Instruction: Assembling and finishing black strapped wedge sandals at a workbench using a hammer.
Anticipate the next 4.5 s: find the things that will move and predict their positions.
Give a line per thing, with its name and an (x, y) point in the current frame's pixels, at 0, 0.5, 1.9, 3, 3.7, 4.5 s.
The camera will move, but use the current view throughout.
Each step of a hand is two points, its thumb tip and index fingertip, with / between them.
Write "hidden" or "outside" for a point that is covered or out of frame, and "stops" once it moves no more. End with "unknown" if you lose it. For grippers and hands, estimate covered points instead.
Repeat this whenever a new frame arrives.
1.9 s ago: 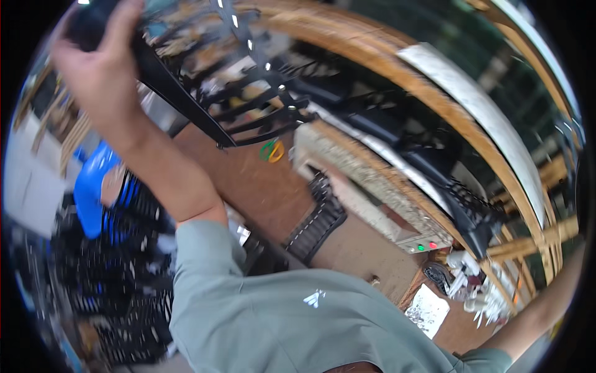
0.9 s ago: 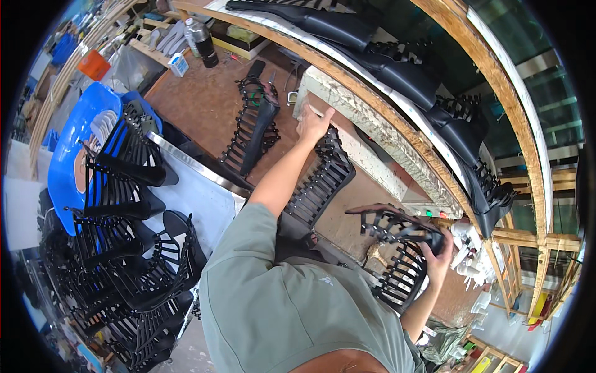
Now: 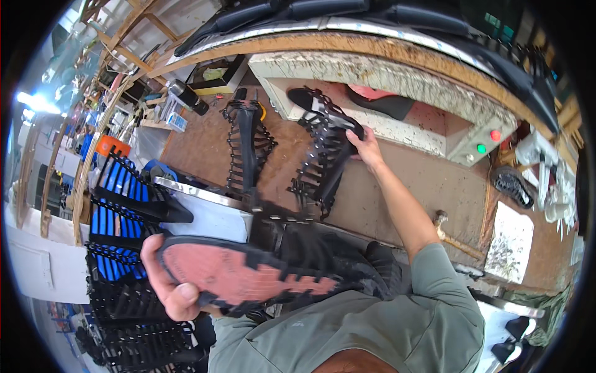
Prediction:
black strapped sandal upper: (326, 149) (336, 158) (325, 166) stops
black strapped sandal upper: (279, 266) (337, 342) (359, 273) (371, 269) (366, 270) (360, 271)
black wedge sole: hidden outside outside (506, 354) outside (468, 225)
black wedge sole: hidden outside outside (510, 365) (518, 345) (509, 235)
left hand: (190, 288)/(162, 221) (311, 347)/(328, 330) (364, 238)/(362, 217) (477, 362)/(497, 348) (451, 361)/(470, 342) (368, 256)/(360, 240)
right hand: (355, 132)/(368, 126) (330, 171)/(334, 165) (513, 308)/(526, 299) (507, 344)/(510, 350) (530, 341)/(539, 325) (450, 192)/(457, 171)

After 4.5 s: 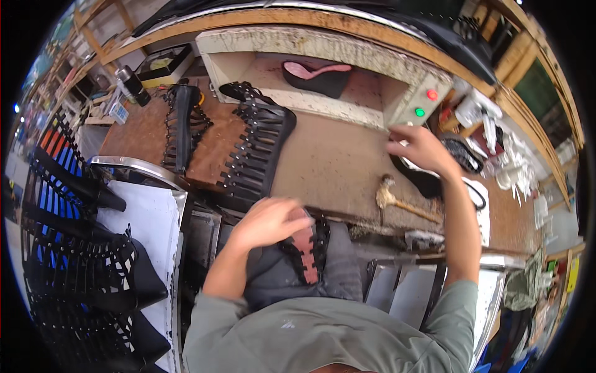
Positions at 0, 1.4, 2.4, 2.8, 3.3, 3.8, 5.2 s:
black strapped sandal upper: (305, 247) (282, 269) (419, 267) (401, 272) (372, 261) (369, 245) (365, 240)
black wedge sole: (317, 78) (317, 78) (337, 153) (316, 159) (323, 151) (327, 154) (327, 155)
left hand: (312, 226)/(300, 214) (258, 238)/(255, 218) (308, 141)/(284, 136) (314, 138)/(301, 113) (330, 148)/(324, 129) (343, 178)/(334, 130) (335, 177)/(332, 138)
right hand: (391, 146)/(395, 129) (397, 177)/(403, 164) (398, 210)/(398, 208) (376, 225)/(375, 230) (352, 220)/(352, 218) (364, 227)/(352, 213) (353, 221)/(353, 213)

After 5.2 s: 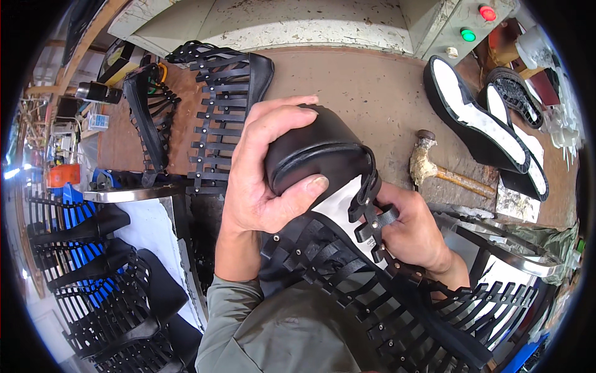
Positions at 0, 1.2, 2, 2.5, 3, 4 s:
black strapped sandal upper: (377, 275) (372, 280) (383, 287) (444, 214) (449, 243) outside
black wedge sole: (312, 135) (308, 138) (325, 151) (294, 168) (351, 221) (302, 309)
left hand: (325, 185)/(310, 112) (332, 178)/(307, 119) (347, 199)/(322, 133) (263, 169)/(245, 143) (280, 246)/(288, 228) (279, 360)/(297, 301)
right hand: (371, 222)/(370, 211) (372, 224)/(366, 209) (375, 227)/(364, 216) (464, 197)/(440, 187) (410, 207)/(421, 199) (322, 338)/(328, 334)

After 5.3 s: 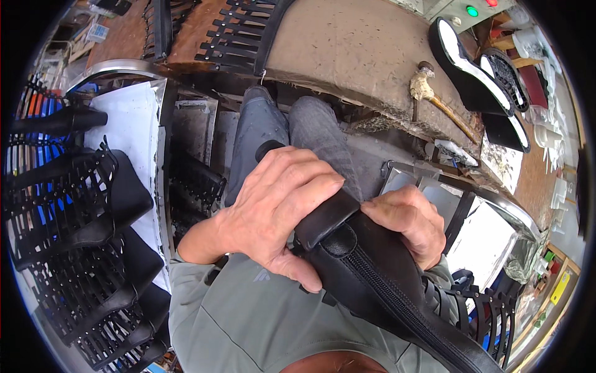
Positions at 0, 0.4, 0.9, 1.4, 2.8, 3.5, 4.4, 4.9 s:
black strapped sandal upper: (386, 284) (399, 286) (409, 270) (387, 151) (217, 117) (176, 168) (179, 139) (171, 167)
black wedge sole: (321, 213) (335, 216) (331, 217) (301, 200) (296, 186) (296, 167) (258, 110) (277, 145)
black wedge sole: (468, 70) (468, 70) (468, 70) (468, 70) (468, 70) (469, 68) outside outside
left hand: (316, 295)/(343, 180) (346, 281)/(357, 186) (362, 241)/(355, 175) (322, 150)/(313, 108) (270, 122)/(284, 96) (235, 117)/(252, 88) (188, 115)/(194, 89) (208, 129)/(213, 98)
right hand: (359, 229)/(367, 206) (382, 242)/(381, 206) (369, 225)/(349, 201) (360, 127)/(348, 112) (314, 123)/(312, 93) (462, 85)/(480, 74) outside (445, 25)/(455, 36)

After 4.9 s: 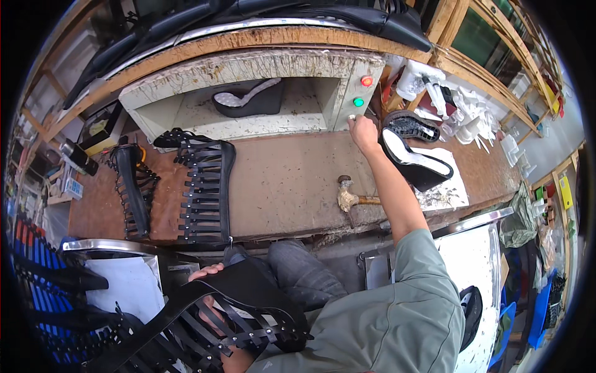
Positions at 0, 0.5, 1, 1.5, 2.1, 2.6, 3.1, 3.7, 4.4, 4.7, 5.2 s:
black strapped sandal upper: (191, 326) (192, 349) outside (272, 370) outside (275, 227) (348, 347) (333, 345) (336, 324) (337, 302) (324, 291)
black wedge sole: (261, 294) (276, 284) (293, 312) (307, 308) (278, 296) (252, 294) (285, 325) (283, 314) (253, 321) (255, 317) (237, 305)
left hand: (209, 296)/(203, 272) (235, 317)/(226, 271) (245, 311)/(244, 276) (237, 282)/(228, 250) (266, 304)/(237, 260) (184, 268)/(205, 248) (301, 335)/(271, 287) (297, 330)/(262, 296) (241, 292)/(250, 261) (224, 286)/(236, 273) (211, 298)/(224, 285)
right hand: (345, 122)/(356, 124) (310, 158)/(311, 144) (283, 316)/(260, 283) (315, 311)/(298, 277) (291, 306)/(270, 275) (243, 289)/(235, 291) (311, 300)/(282, 263) (302, 312)/(283, 271) (270, 280)/(254, 255) (349, 175)/(356, 159) (348, 118)/(356, 123)

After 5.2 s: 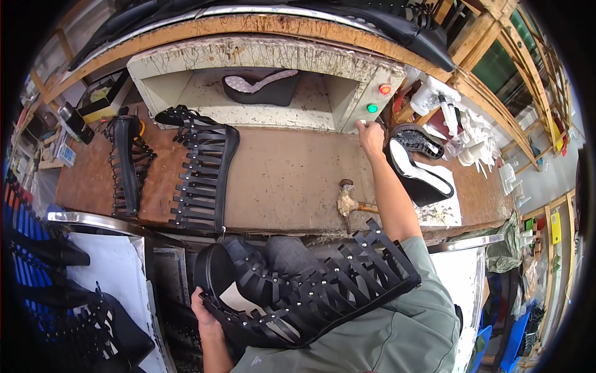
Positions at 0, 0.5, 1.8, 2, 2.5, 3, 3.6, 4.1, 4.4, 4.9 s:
black strapped sandal upper: (312, 294) (313, 295) (335, 349) (331, 350) (310, 350) (308, 336) (311, 328) (309, 335) (319, 330) (319, 337)
black wedge sole: (222, 298) (230, 311) (260, 346) (258, 344) (257, 340) (241, 326) (254, 333) (251, 341) (261, 341) (261, 341)
hammer with wooden handle: (355, 204) (350, 202) (281, 345) (295, 345) (316, 339) (287, 310) (322, 311) (354, 346) (315, 329) (338, 320)
left hand: (196, 289)/(210, 276) (196, 295)/(207, 285) (241, 336)/(233, 294) (241, 336)/(239, 297) (243, 335)/(227, 290) (227, 296)/(237, 259) (241, 296)/(243, 269) (223, 303)/(231, 288) (234, 300)/(245, 286) (245, 315)/(243, 277)
right hand: (356, 123)/(364, 128) (352, 203)/(337, 179) (299, 336)/(277, 329) (312, 348)/(289, 339) (315, 356)/(300, 341) (301, 299)/(285, 291) (325, 330)/(304, 326) (341, 360)/(331, 356) (324, 335)/(311, 329) (350, 339)/(330, 333)

